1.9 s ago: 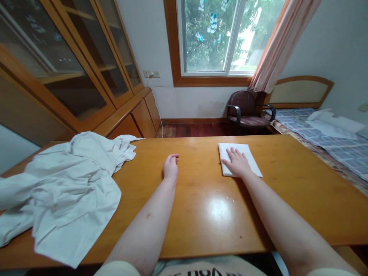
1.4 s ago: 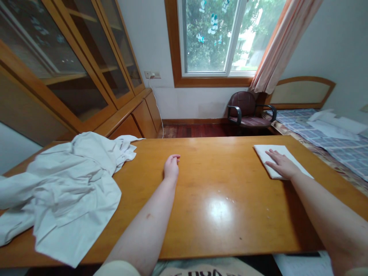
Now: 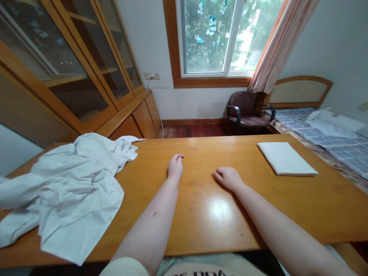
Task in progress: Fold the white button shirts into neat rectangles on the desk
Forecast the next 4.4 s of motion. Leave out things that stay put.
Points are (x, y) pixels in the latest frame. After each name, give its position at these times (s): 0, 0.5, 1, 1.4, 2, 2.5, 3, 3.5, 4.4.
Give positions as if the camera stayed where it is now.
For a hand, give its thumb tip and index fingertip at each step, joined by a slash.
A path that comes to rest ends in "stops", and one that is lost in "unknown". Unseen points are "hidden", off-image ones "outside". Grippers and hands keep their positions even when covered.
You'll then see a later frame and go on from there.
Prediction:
white long-sleeved button shirt: (79, 193) (79, 193) (82, 188) (85, 186) (109, 193) (114, 191) (160, 180) (169, 176) (179, 172)
left hand: (181, 158)/(184, 157) (113, 164)/(89, 162) (81, 180)/(70, 179) (146, 166)/(143, 165) (183, 179)/(179, 164) (165, 178)/(155, 171) (209, 183)/(201, 169) (216, 190)/(215, 177) (207, 179)/(211, 177)
right hand: (214, 172)/(219, 177) (210, 163)/(215, 170) (209, 163)/(214, 170) (209, 164)/(214, 170) (209, 164)/(214, 170) (209, 164)/(214, 170) (210, 163)/(213, 168) (210, 163)/(211, 162) (223, 157)/(222, 150)

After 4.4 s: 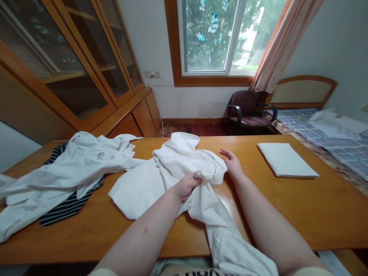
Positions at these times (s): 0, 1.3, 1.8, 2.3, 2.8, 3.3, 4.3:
white long-sleeved button shirt: (175, 172) (183, 172) (185, 173) (187, 174) stops
left hand: (203, 180)/(208, 178) (164, 157)/(167, 157) (187, 165)/(184, 147) (183, 166)/(187, 161) (181, 162)/(185, 161) (183, 164)/(185, 163) unknown
right hand: (221, 158)/(221, 151) (225, 156)/(225, 149) (214, 169)/(212, 169) (214, 179)/(210, 181) (206, 173)/(208, 171) (207, 177)/(211, 178) (210, 173)/(210, 173)

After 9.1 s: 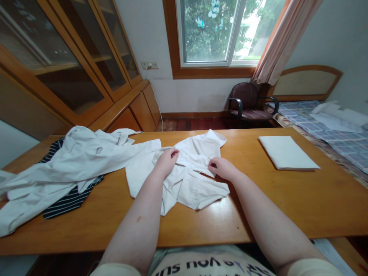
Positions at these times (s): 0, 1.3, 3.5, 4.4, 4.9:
white long-sleeved button shirt: (185, 170) (185, 170) (187, 168) (193, 167) (193, 164)
left hand: (176, 155)/(179, 153) (182, 166)/(187, 162) (169, 147)/(171, 146) (186, 154)/(187, 151) unknown
right hand: (210, 168)/(210, 170) (209, 172)/(208, 171) (211, 163)/(211, 153) (216, 154)/(215, 153) (230, 148)/(226, 147)

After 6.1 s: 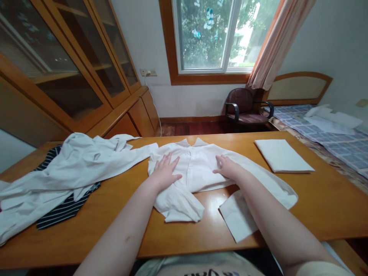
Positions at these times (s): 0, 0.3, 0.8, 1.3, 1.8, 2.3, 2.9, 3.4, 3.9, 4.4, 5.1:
white long-sleeved button shirt: (195, 167) (196, 176) (195, 176) (195, 170) (196, 164) (196, 161) (193, 159) (196, 156) (193, 157) (194, 155) (195, 155)
left hand: (179, 175)/(178, 160) (176, 169)/(173, 167) (166, 158)/(168, 157) (175, 164)/(171, 157) (180, 168)/(181, 162) (155, 161)/(160, 158) (142, 157)/(137, 149) (177, 165)/(180, 161) (173, 160)/(174, 160) (182, 170)/(187, 164) (179, 165)/(180, 167)
right hand: (215, 170)/(217, 157) (218, 158)/(223, 159) (220, 155)/(221, 153) (215, 159)/(216, 155) (216, 163)/(219, 156) (208, 171)/(212, 163) (216, 168)/(212, 161) (221, 157)/(220, 157) (201, 182)/(199, 177) (205, 171)/(204, 173) (220, 155)/(221, 165)

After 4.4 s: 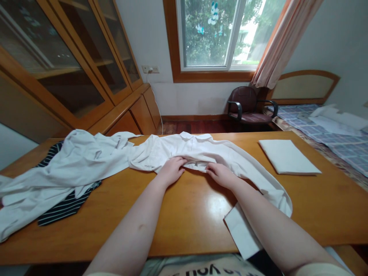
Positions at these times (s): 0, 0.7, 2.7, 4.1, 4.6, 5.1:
white long-sleeved button shirt: (197, 153) (198, 153) (197, 161) (198, 175) (195, 169) (194, 165)
left hand: (184, 169)/(190, 162) (181, 164)/(182, 166) (144, 151)/(143, 150) (184, 182)/(182, 157) (184, 159)/(182, 150) (177, 151)/(178, 148)
right hand: (207, 170)/(206, 172) (223, 154)/(224, 164) (249, 149)/(242, 155) (218, 182)/(219, 158) (211, 161)/(216, 148) (211, 154)/(217, 144)

